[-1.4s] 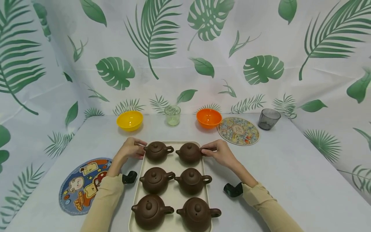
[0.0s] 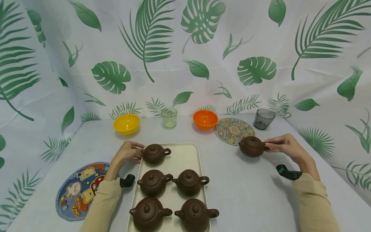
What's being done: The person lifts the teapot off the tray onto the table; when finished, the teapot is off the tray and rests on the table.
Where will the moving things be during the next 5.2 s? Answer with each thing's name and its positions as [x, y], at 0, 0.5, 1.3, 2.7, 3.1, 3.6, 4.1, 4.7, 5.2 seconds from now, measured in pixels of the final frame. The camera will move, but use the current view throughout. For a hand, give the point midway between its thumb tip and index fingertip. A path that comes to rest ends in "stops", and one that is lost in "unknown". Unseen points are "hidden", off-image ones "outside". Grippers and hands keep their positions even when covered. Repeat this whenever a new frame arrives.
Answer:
brown clay teapot: [154, 154] [154, 154] [154, 154] [154, 154] [154, 154] [153, 154] [157, 154] [192, 145] [212, 148]
right hand: [270, 143] [272, 147] [263, 134] [178, 148] [174, 153] [172, 154] [175, 153] [208, 143] [228, 145]

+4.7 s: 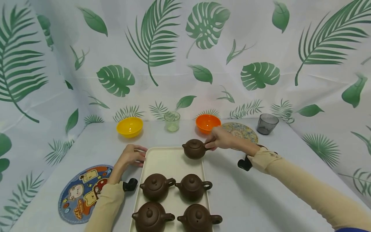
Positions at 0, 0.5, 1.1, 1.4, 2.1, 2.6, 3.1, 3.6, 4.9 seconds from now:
brown clay teapot: [195, 149] [215, 152] stops
brown clay teapot: [192, 187] [192, 187] [192, 187] [192, 187] [192, 187] [192, 187] [192, 188] [208, 179] [264, 178]
right hand: [211, 147] [231, 150] [232, 149] [226, 141] [208, 182] [209, 185] [210, 185] [227, 176] [284, 173]

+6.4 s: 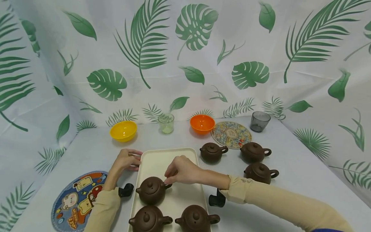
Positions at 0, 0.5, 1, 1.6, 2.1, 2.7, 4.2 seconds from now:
brown clay teapot: [152, 190] [152, 190] [153, 190] [186, 177] [214, 174] stops
right hand: [172, 180] [169, 186] [171, 186] [203, 173] [230, 171] [231, 172] [214, 219]

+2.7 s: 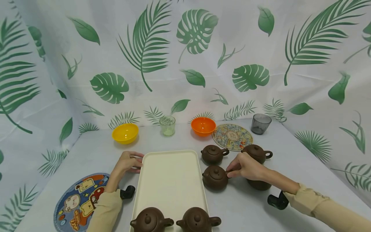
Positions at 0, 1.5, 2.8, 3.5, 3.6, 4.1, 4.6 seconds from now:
brown clay teapot: [196, 222] [196, 222] [260, 202] [273, 204] stops
right hand: [232, 174] [215, 221] [278, 198] [293, 200] [292, 200] [266, 188] [193, 208]

